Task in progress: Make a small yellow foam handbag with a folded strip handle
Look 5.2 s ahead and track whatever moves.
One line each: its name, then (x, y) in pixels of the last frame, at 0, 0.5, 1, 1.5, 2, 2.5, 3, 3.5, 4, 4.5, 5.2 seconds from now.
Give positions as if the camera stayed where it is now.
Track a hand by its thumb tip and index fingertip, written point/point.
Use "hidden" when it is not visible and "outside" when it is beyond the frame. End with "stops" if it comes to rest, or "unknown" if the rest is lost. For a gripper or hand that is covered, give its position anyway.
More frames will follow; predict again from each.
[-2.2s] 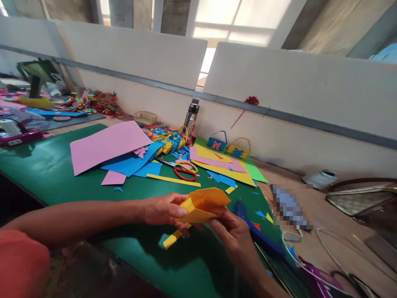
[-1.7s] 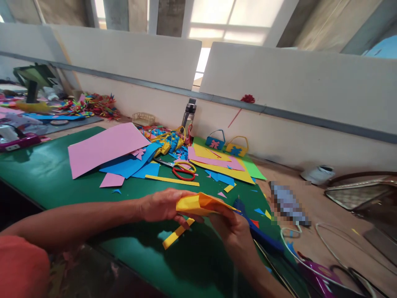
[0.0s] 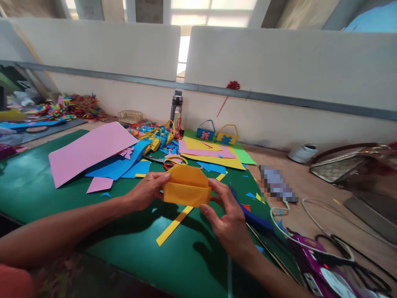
yellow foam handbag body: (187, 186) (187, 185) (185, 194) (180, 194) (183, 189) (182, 193) (184, 190) (180, 190) (181, 191) (182, 195) (180, 197)
left hand: (173, 174)/(181, 179) (173, 175)/(182, 177) (175, 185)/(182, 184) (176, 191)/(182, 184) (177, 183)/(179, 187) (176, 183)/(176, 190) (176, 181)/(181, 184) (172, 174)/(180, 181) (173, 176)/(180, 181) (172, 179)/(180, 182) (172, 179)/(180, 184)
right hand: (201, 202)/(204, 181) (204, 199)/(196, 181) (198, 211)/(195, 186) (201, 202)/(194, 189) (199, 199)/(192, 185) (203, 196)/(193, 184) (191, 214)/(189, 187) (198, 206)/(201, 180) (197, 203)/(201, 180) (201, 200)/(197, 181) (197, 208)/(200, 181)

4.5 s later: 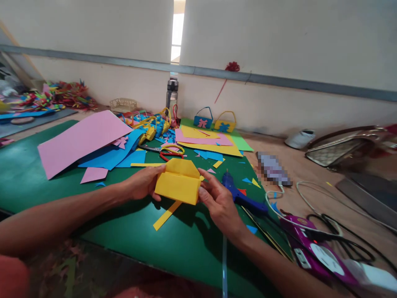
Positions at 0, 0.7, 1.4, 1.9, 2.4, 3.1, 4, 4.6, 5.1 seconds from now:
yellow foam handbag body: (179, 181) (177, 183) (187, 192) (186, 195) (187, 197) (189, 192) (195, 179) (192, 182) (191, 181)
left hand: (169, 166)/(178, 169) (169, 167)/(178, 171) (173, 163)/(175, 163) (183, 191)/(190, 199) (184, 193)/(190, 198) (183, 193)/(192, 195) (185, 194)/(178, 197) (181, 198)/(177, 204) (180, 199)/(176, 206)
right hand: (198, 186)/(195, 167) (194, 193)/(197, 167) (196, 201)/(198, 211) (194, 207)/(193, 213) (193, 208)/(193, 212) (193, 201)/(196, 210) (190, 194)/(187, 201) (189, 197)/(188, 208) (189, 198)/(187, 207)

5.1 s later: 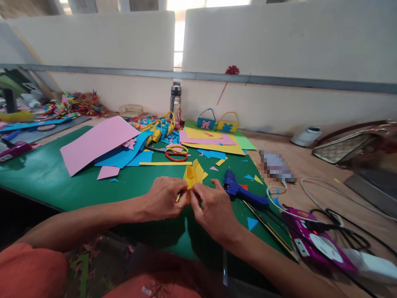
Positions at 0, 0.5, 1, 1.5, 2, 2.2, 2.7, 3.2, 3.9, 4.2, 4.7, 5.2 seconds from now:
yellow foam handbag body: (194, 176) (193, 174) (194, 175) (195, 178) (193, 180) (186, 178) (180, 181) (178, 178) (201, 175) (196, 170) (181, 173) (184, 177)
long thin metal craft blade: (269, 230) (269, 230) (269, 230) (269, 230) (269, 230) (269, 230) (269, 230) (269, 230) (260, 224) (255, 212) (215, 183) (210, 187)
left hand: (184, 192)/(181, 199) (186, 194)/(184, 201) (185, 194)/(182, 201) (184, 192)/(181, 201) (185, 189)/(196, 185) (185, 194)/(187, 199) (180, 195)/(177, 207) (185, 193)/(188, 195) (204, 182)/(207, 176) (199, 176)/(201, 179) (180, 178)/(185, 175) (183, 183)/(190, 178)
right hand: (192, 191)/(191, 199) (191, 198)/(191, 203) (192, 197)/(193, 205) (196, 192)/(201, 204) (195, 196)/(199, 204) (192, 203)/(193, 209) (187, 203)/(188, 206) (216, 213)/(210, 197) (284, 241)/(261, 224) (275, 232)/(257, 213) (224, 186)/(212, 179) (218, 193)/(210, 183)

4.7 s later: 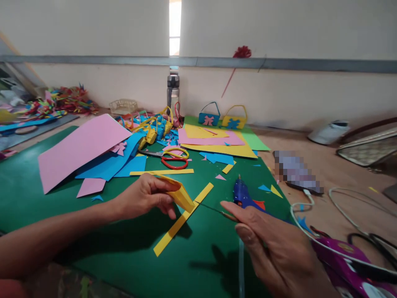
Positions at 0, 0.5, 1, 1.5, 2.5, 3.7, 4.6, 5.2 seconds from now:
yellow foam handbag body: (177, 193) (182, 199) (183, 205) (182, 205) (184, 206) stops
long thin metal craft blade: (226, 215) (218, 218) (219, 222) (217, 220) (219, 221) (216, 229) stops
left hand: (176, 200)/(183, 194) (180, 208)/(190, 199) (186, 212)/(192, 213) (190, 210)/(184, 218) (192, 211)/(186, 219) (184, 212)/(179, 224) (186, 208)/(182, 217) (186, 209)/(180, 219)
right hand: (240, 224)/(220, 207) (230, 227)/(218, 213) (240, 231)/(220, 214) (243, 233)/(219, 215) (243, 237)/(221, 217) (244, 244)/(219, 225) (240, 239)/(221, 222) (245, 245)/(220, 225)

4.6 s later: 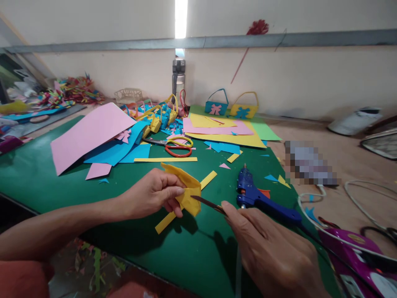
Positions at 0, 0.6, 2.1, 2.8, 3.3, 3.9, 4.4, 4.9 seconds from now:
yellow foam handbag body: (185, 189) (186, 190) (185, 191) (187, 193) (185, 188) (186, 192) (182, 189) (170, 183)
left hand: (187, 190)/(183, 199) (187, 191)/(181, 201) (186, 191)/(181, 201) (187, 196)/(185, 204) (186, 192)/(184, 197) (188, 199)/(183, 198) (182, 206)/(184, 206) (177, 207)/(186, 205)
right hand: (240, 221)/(221, 204) (246, 226)/(221, 207) (244, 232)/(220, 211) (244, 226)/(221, 208) (245, 228)/(222, 210) (244, 228)/(221, 210) (245, 229)/(223, 211) (237, 220)/(220, 210)

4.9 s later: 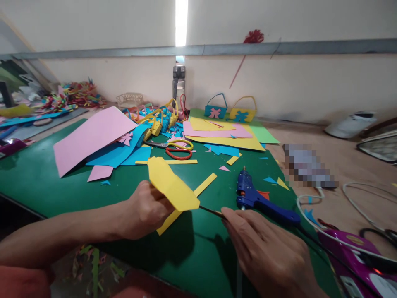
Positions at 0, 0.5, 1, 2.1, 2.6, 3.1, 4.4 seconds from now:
yellow foam handbag body: (171, 185) (181, 188) (182, 187) (185, 192) (186, 192) (186, 192) (185, 187)
left hand: (177, 208)/(187, 206) (187, 199)/(191, 199) (187, 195)/(191, 202) (190, 199)/(194, 206) (190, 202)/(196, 208) (191, 202)/(195, 206) (188, 194)/(194, 201)
right hand: (237, 220)/(220, 211) (236, 220)/(223, 208) (242, 224)/(218, 206) (247, 225)/(218, 208) (245, 226)/(219, 208) (245, 228)/(220, 209) (246, 224)/(223, 204)

